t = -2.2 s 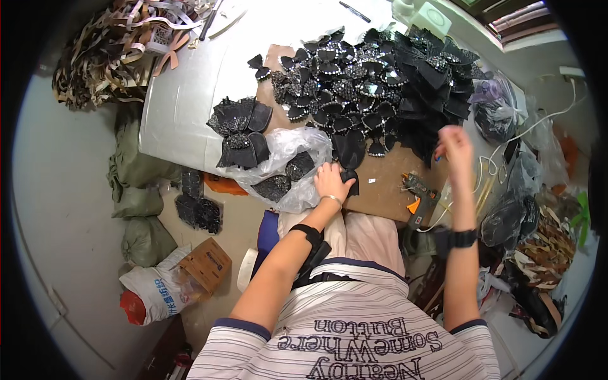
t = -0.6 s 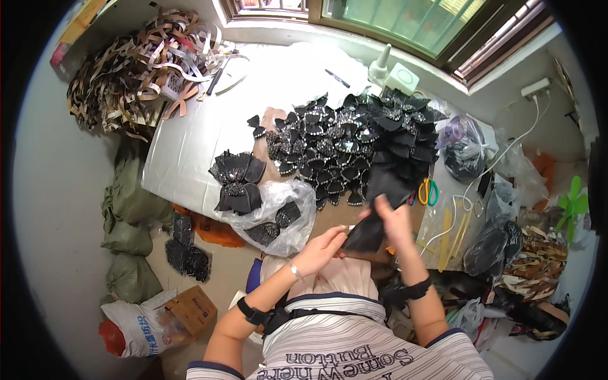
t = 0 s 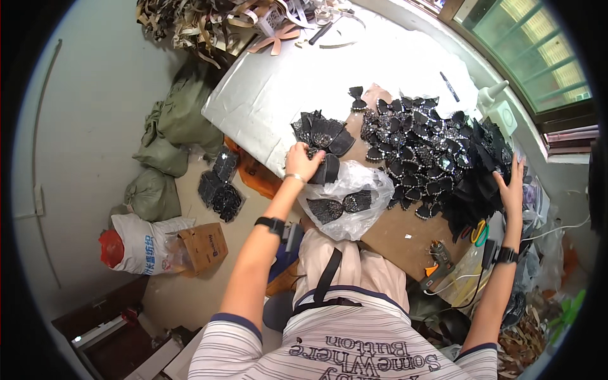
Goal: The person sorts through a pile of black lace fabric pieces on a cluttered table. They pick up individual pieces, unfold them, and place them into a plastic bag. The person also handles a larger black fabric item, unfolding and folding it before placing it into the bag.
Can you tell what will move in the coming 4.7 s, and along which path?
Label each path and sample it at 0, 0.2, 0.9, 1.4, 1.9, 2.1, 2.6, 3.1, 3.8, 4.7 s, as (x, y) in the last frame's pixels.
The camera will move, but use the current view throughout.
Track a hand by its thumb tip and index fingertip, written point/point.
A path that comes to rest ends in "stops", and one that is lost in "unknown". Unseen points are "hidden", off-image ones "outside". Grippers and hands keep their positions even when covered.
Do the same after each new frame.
black lace bow: (314, 148) (315, 150) (399, 232) (411, 249) (436, 229) (499, 186) (497, 170) (497, 170) hidden hidden
black lace bow: hidden hidden (336, 153) (336, 153) (336, 153) (336, 153) (333, 152) (309, 164) (391, 232) (408, 261)
left hand: (320, 152)/(305, 148) (325, 159)/(311, 151) (395, 250)/(388, 241) (404, 267)/(400, 259) (426, 245)/(418, 241) (384, 181)/(376, 174) (331, 164)/(320, 153) (305, 167)/(298, 162) (375, 250)/(375, 229) (406, 278)/(407, 266)
right hand: (499, 172)/(516, 152) (490, 191)/(493, 180) (405, 226)/(407, 214) (414, 247)/(415, 236) (444, 223)/(444, 216) (516, 169)/(513, 174) (505, 191)/(513, 182) (366, 203)/(360, 198) (384, 239)/(391, 222) (416, 260)/(411, 250)

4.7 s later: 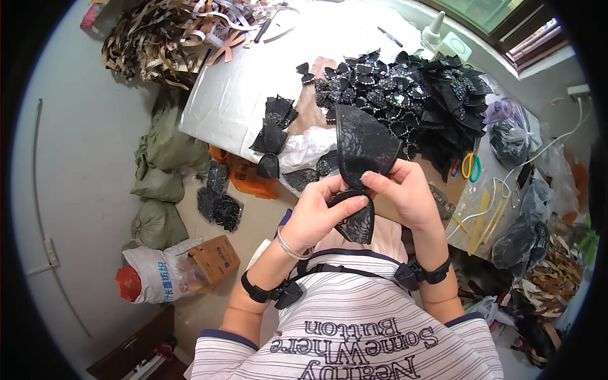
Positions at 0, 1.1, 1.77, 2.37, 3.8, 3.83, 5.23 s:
black lace bow: (361, 180) (458, 91) hidden hidden hidden hidden hidden
black lace bow: (272, 152) (275, 154) (350, 165) (387, 167) (379, 165) (379, 169) (346, 210)
left hand: (367, 199)/(367, 191) (279, 160)/(267, 160) (354, 181)/(347, 174) (387, 187)/(385, 176) (334, 125)/(331, 91) (324, 122)/(330, 104) (348, 203)/(352, 186)
right hand: (367, 176)/(362, 170) (465, 116)/(471, 85) (341, 158)/(341, 151) (403, 144)/(384, 148) (383, 195)/(379, 180) (381, 199)/(376, 187) (359, 232)/(353, 217)

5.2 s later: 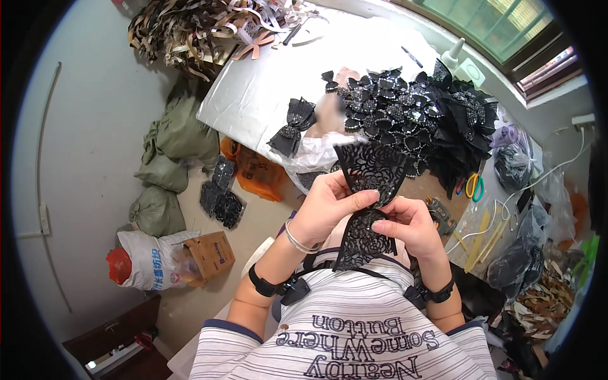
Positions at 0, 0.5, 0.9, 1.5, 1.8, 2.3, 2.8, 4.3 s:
black lace bow: (369, 204) (374, 197) (473, 117) hidden hidden hidden hidden hidden
black lace bow: (294, 127) (294, 127) (296, 122) (297, 123) (342, 142) (355, 191) (365, 200) hidden
black lace bow: hidden hidden hidden hidden (292, 125) (292, 125) (292, 125) (342, 148)
left hand: (373, 196)/(377, 182) (377, 185)/(379, 174) (296, 130)/(285, 122) (306, 134)/(290, 122) (347, 175)/(328, 146) (358, 214)/(350, 204) (361, 224)/(363, 213) (338, 161)/(330, 154)
right hand: (378, 226)/(373, 212) (376, 212)/(372, 199) (477, 116)/(483, 120) (387, 145)/(381, 146) (341, 137)/(337, 137) (353, 177)/(352, 168) (365, 189)/(364, 174) (355, 147)/(351, 143)

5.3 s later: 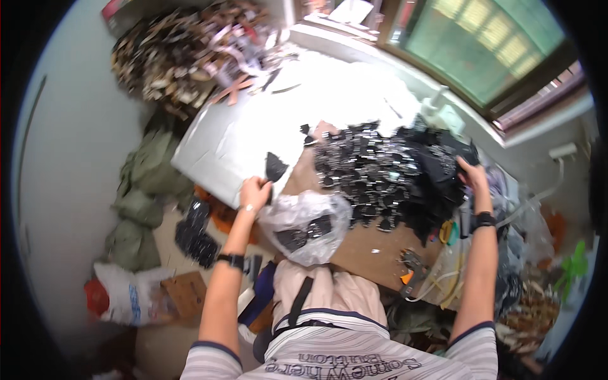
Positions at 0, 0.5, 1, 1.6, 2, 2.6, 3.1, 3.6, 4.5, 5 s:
black lace bow: (272, 179) (269, 182) (349, 228) (351, 258) (367, 254) (385, 248) (392, 245) (444, 153) (440, 157) (440, 157)
black lace bow: (305, 234) (305, 234) (305, 234) (305, 234) (305, 234) (305, 234) (305, 234) (305, 234) (314, 237) (339, 251)
clear plastic bag: (306, 226) (306, 226) (306, 226) (306, 226) (306, 226) (306, 226) (306, 226) (306, 226) (312, 214) (350, 190)
left hand: (276, 185)/(269, 185) (274, 193)/(261, 188) (342, 247)/(338, 230) (350, 262)/(342, 259) (360, 267)/(350, 262) (380, 268)/(384, 244) (379, 265)/(381, 245) (305, 233)/(304, 225) (316, 249)/(304, 240) (336, 289)/(327, 258)
right hand: (462, 159)/(464, 169) (439, 202)/(437, 196) (345, 221)/(344, 213) (357, 236)/(347, 234) (363, 246)/(361, 239) (390, 263)/(390, 253) (404, 240)/(397, 225) (452, 146)/(454, 156) (335, 251)/(328, 252) (352, 237)/(339, 235)

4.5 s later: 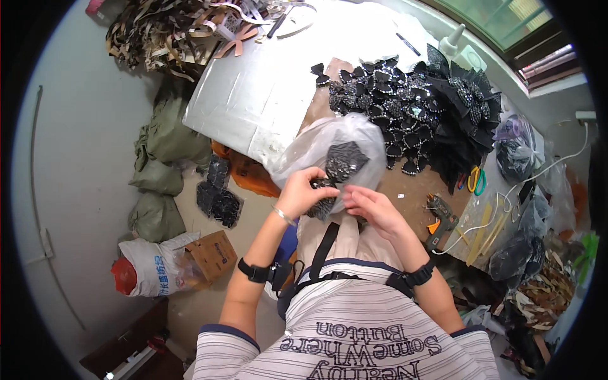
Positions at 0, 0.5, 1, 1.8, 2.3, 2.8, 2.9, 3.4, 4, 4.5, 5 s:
black lace bow: (334, 179) (361, 189) (377, 214) (362, 207) (372, 221) (367, 219) (365, 213) (279, 205) (290, 143) (372, 198) (405, 225)
clear plastic bag: (331, 152) (370, 119) (370, 119) (370, 119) (370, 119) (370, 119) (370, 119) (372, 115) (409, 32) (414, 46) (414, 46)
left hand: (336, 192)/(324, 182) (357, 235)/(347, 198) (357, 252)/(362, 229) (352, 251)/(323, 202) (346, 245)/(340, 258) (348, 230)/(347, 242) (350, 228)/(340, 231) (287, 200)/(285, 183) (276, 140)/(255, 111) (373, 213)/(379, 147) (404, 221)/(408, 195)
right hand: (358, 193)/(350, 195) (374, 173)/(360, 172) (371, 190)/(362, 193) (398, 205)/(375, 195) (400, 244)/(391, 230) (396, 237)/(389, 227) (396, 231)/(387, 222) (406, 118)/(426, 109) (434, 22)/(443, 22) (384, 187)/(382, 128) (422, 233)/(446, 162)

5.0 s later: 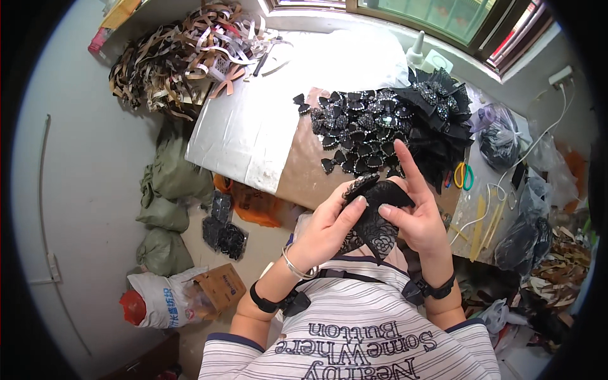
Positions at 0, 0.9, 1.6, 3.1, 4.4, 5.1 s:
black lace bow: (371, 209) (374, 219) (359, 210) (350, 206) (267, 196) (315, 196)
hot glue gun with orange trigger: hidden (434, 217) (458, 225) (450, 217) (436, 220) (446, 224)
left hand: (364, 201)/(369, 183) (373, 222)/(368, 210) (358, 211)/(352, 190) (356, 207)/(355, 193) (273, 188)/(272, 184) (327, 190)/(329, 192)
right hand: (385, 211)/(395, 146) (425, 236)/(435, 234) (431, 280)/(433, 238) (441, 234)/(438, 227) (429, 237)/(432, 230) (403, 258)/(407, 252)

